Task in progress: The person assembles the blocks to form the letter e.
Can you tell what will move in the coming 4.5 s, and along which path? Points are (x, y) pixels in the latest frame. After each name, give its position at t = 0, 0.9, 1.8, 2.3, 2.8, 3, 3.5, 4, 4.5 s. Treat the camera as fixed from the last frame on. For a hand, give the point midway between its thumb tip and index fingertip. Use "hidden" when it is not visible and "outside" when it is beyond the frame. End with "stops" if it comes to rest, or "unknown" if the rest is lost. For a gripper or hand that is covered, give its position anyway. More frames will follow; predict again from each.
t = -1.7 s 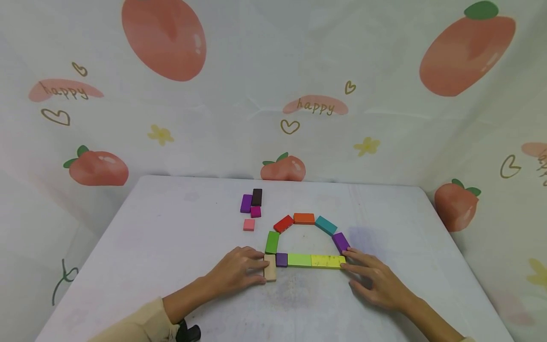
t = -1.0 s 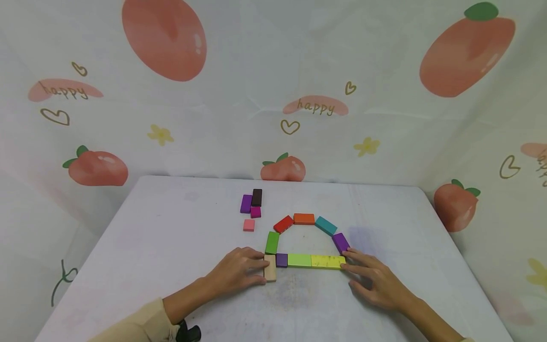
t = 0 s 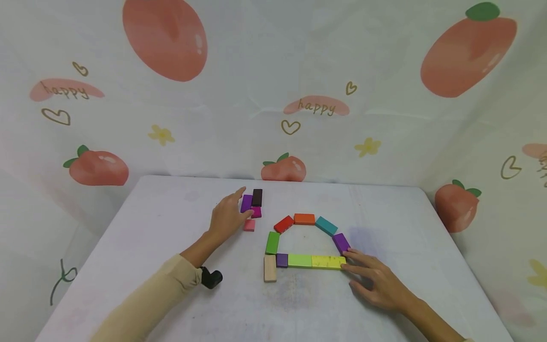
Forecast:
purple rectangular block: (247, 202) (246, 201) (241, 202) (240, 206) (260, 232) (266, 241) (280, 266) (286, 290) (286, 293)
left hand: (246, 201) (242, 198) (234, 198) (233, 205) (252, 231) (259, 240) (276, 263) (283, 283) (284, 285)

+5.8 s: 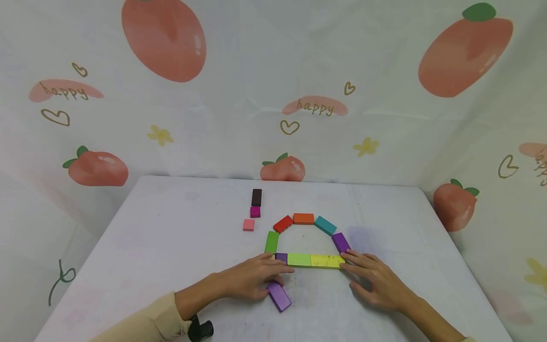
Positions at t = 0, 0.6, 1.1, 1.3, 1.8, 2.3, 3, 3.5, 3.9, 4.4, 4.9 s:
dark brown rectangular block: (256, 197) (256, 197) (256, 197) (256, 197) (256, 197) (257, 195) (257, 195) (255, 193) (261, 198) (282, 222) (299, 248)
left hand: (281, 285) (281, 285) (280, 285) (280, 266) (254, 195) (252, 187) (249, 191) (246, 189) (254, 193) (276, 217) (295, 244)

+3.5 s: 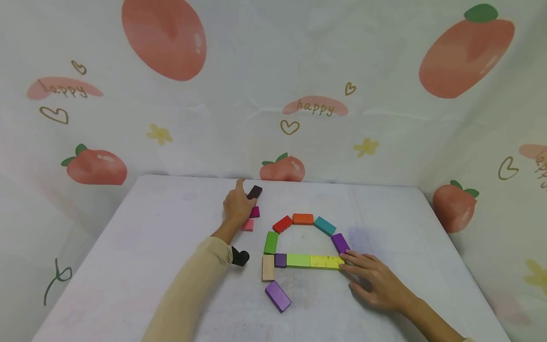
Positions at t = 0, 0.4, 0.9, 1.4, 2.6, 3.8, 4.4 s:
dark brown rectangular block: (255, 193) (260, 198) (281, 222) (299, 248) (308, 302) (304, 311) (304, 311)
left hand: (246, 189) (253, 193) (276, 217) (294, 244) (306, 298) (303, 308) (303, 308)

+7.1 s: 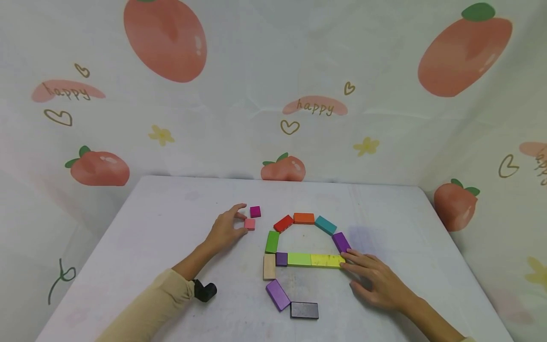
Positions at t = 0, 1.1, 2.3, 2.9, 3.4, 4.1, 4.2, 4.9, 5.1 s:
light pink square block: (250, 224) (295, 260) (328, 306) (327, 307) stops
left hand: (243, 219) (292, 256) (329, 303) (328, 300) (331, 298) (329, 300) (329, 300) (328, 302) (327, 294)

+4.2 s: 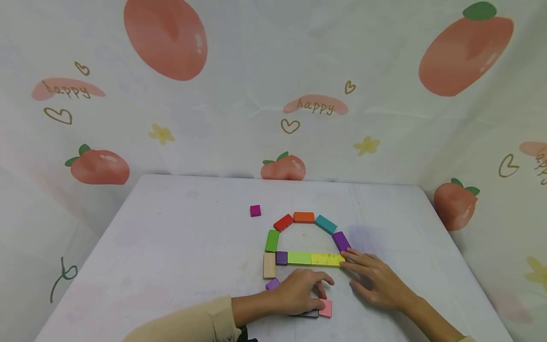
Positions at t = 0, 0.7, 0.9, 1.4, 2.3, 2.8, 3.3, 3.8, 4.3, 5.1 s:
magenta square block: (255, 211) (255, 211) (255, 211) (255, 211) (255, 211) (259, 212) (290, 233) (320, 269) (338, 303) (341, 312)
left hand: (329, 299) (328, 301) (327, 293) (295, 228) (248, 203) (254, 206) (286, 228) (318, 263) (339, 297) (344, 309)

